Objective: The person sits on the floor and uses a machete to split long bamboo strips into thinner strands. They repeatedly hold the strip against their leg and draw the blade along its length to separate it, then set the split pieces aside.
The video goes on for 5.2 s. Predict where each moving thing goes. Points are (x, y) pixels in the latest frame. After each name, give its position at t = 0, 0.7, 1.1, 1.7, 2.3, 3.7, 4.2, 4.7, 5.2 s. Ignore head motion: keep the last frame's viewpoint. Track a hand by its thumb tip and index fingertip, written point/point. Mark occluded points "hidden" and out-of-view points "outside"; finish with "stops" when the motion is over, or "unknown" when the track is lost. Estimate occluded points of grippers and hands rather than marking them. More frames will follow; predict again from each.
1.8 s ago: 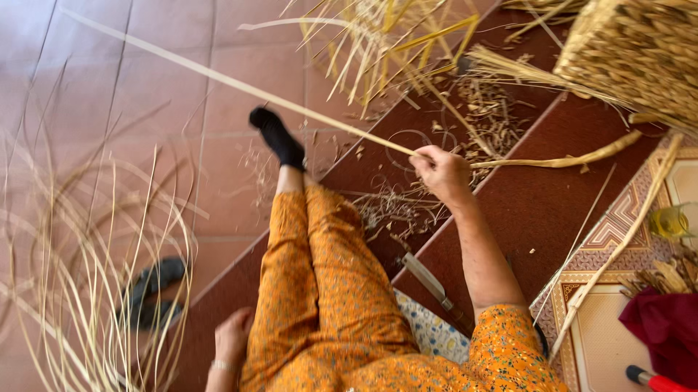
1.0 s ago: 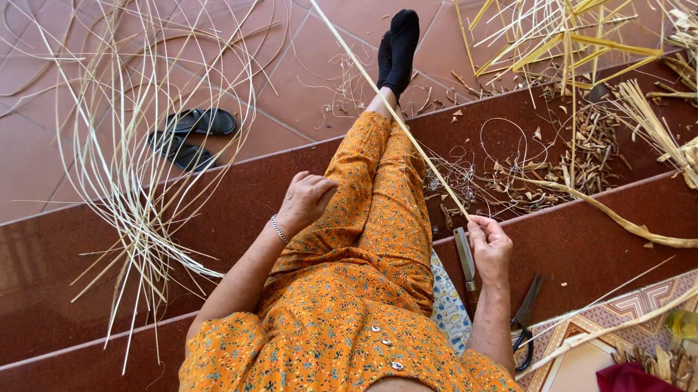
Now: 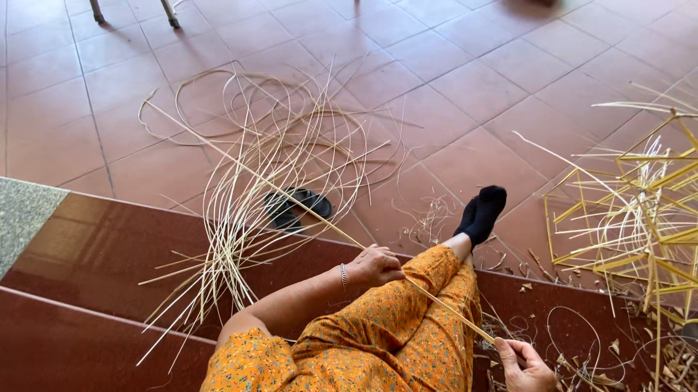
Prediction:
long pale bamboo strip: (316, 216) (403, 251) (439, 291) (417, 269) (439, 301) (407, 269) (411, 270) (413, 270) (417, 271)
left hand: (401, 281)/(394, 277) (523, 316)/(524, 315) (537, 356)/(535, 355) (534, 348)/(530, 346) (537, 357)/(537, 357) (523, 367)/(521, 364) (523, 371)/(522, 369) (525, 370)/(524, 368) (543, 374)/(543, 373)
right hand: (500, 342)/(503, 340) outside outside outside outside outside outside outside outside

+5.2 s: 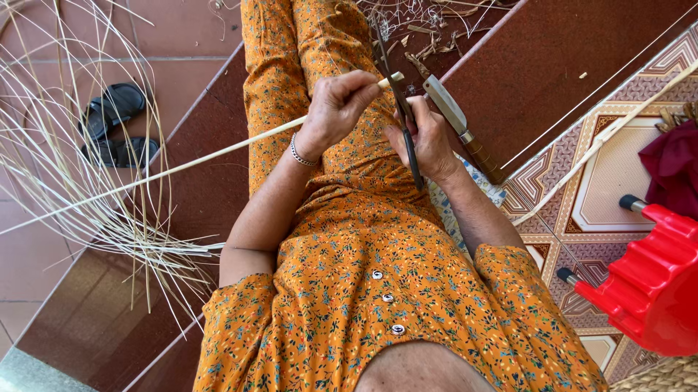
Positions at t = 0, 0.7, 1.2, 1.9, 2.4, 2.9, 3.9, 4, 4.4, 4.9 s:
long pale bamboo strip: (202, 159) (197, 157) (202, 153) (223, 146) (222, 149) (210, 148) (215, 135) stops
black-handled scissors: (400, 107) (401, 103) (500, 75) (530, 94) (516, 96) stops
wooden-handled machete: (462, 130) (462, 130) (462, 130) (462, 130) (457, 131) (401, 134) (404, 139) (406, 141) stops
left hand: (379, 88)/(379, 86) (375, 90)/(375, 88) (371, 90)/(369, 91) (380, 108)/(375, 109) (379, 117)/(375, 117) (367, 122)/(360, 124) (370, 126)/(362, 125) (371, 127)/(362, 126) stops
right hand: (387, 127)/(401, 114) (393, 125)/(403, 112) (480, 101)/(513, 73) (496, 129)/(511, 109) (454, 136)/(469, 104) (419, 130)/(377, 113) (420, 140)/(376, 121) (421, 142)/(375, 122) (419, 146)/(375, 127) (419, 149)/(375, 130)

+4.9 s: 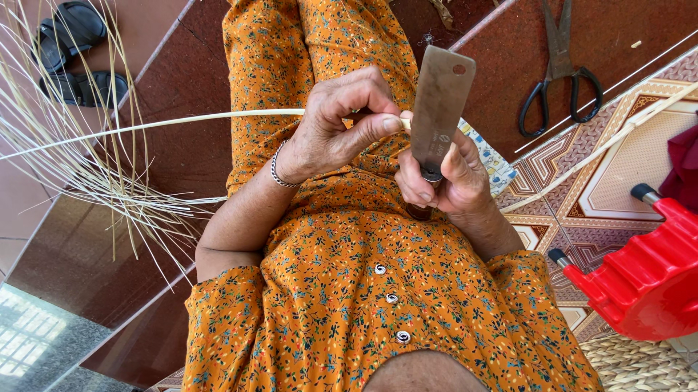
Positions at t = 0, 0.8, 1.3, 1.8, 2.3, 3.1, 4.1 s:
wooden-handled machete: (435, 133) (428, 128) (429, 110) (440, 99) (449, 108) (444, 104) (472, 105)
left hand: (402, 124)/(389, 118) (402, 124)/(393, 119) (406, 106)/(395, 101) (404, 101)/(398, 96) (406, 108)/(393, 107) (407, 108)/(386, 111) (396, 97)/(395, 88)
right hand: (458, 151)/(406, 119) (454, 145)/(412, 116) (454, 125)/(418, 99) (465, 117)/(424, 89) (477, 117)/(413, 97) (473, 109)/(416, 96) (500, 121)/(442, 82)

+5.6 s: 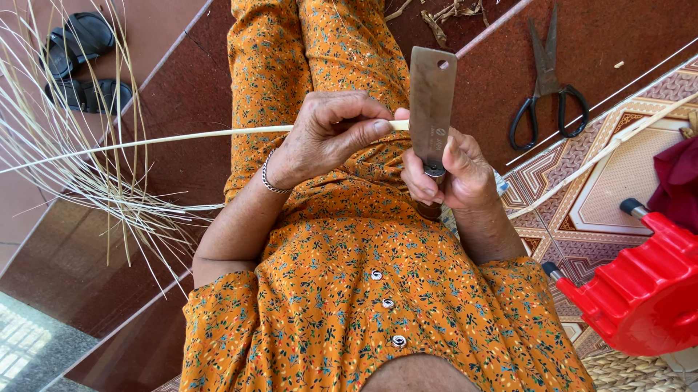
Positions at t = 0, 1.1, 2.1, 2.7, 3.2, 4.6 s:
long pale bamboo strip: (207, 134) (208, 124) (220, 146) (224, 143) (223, 162) (219, 155)
wooden-handled machete: (431, 131) (414, 133) (430, 132) (421, 118) (420, 128) (402, 109)
left hand: (388, 128)/(388, 121) (388, 134)/(385, 128) (384, 145)/(386, 136) (384, 138)/(386, 123) (368, 152)/(365, 147) (400, 145)/(399, 135)
right hand: (458, 143)/(402, 115) (439, 143)/(393, 123) (448, 149)/(388, 130) (445, 143)/(398, 119) (405, 153)/(381, 135) (399, 127)/(390, 128)

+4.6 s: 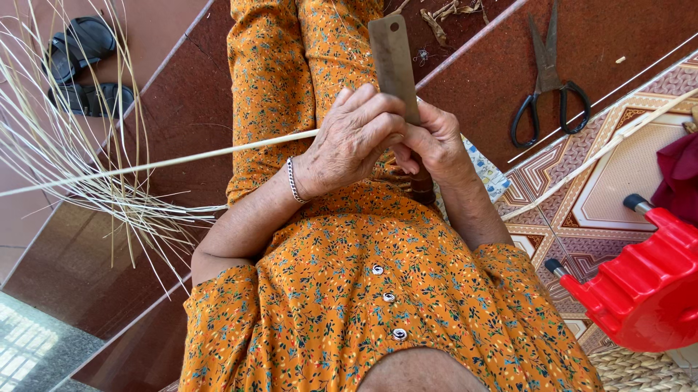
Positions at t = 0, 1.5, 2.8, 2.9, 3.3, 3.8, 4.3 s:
long pale bamboo strip: (218, 152) (252, 130) (329, 125) (329, 125) (324, 131) (320, 131) (347, 114)
wooden-handled machete: (402, 105) (422, 86) (422, 114) (417, 113) (407, 116) (407, 112) (412, 99)
left hand: (400, 141)/(399, 130) (382, 148)/(398, 114) (382, 120)/(378, 117) (382, 120)/(377, 118) (382, 123)/(376, 126) (368, 124)/(356, 128) (391, 115)/(380, 78)
right hand: (399, 123)/(390, 124) (416, 93)/(401, 68) (418, 127)/(390, 106) (415, 127)/(387, 107) (402, 130)/(379, 113) (400, 129)/(374, 115) (405, 110)/(392, 102)

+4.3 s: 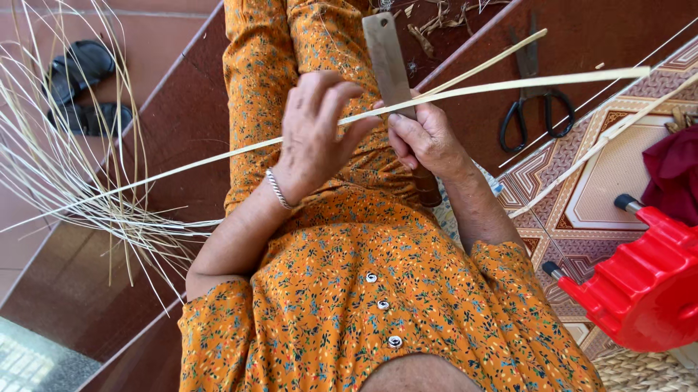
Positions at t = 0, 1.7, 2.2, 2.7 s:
long pale bamboo strip: (338, 123) (311, 75) (328, 90) (448, 60)
wooden-handled machete: (400, 107) (486, 57) (457, 62) (396, 125)
right hand: (394, 117)/(381, 109) (477, 53)/(464, 55) (454, 57)/(430, 34) (378, 76)/(371, 82)

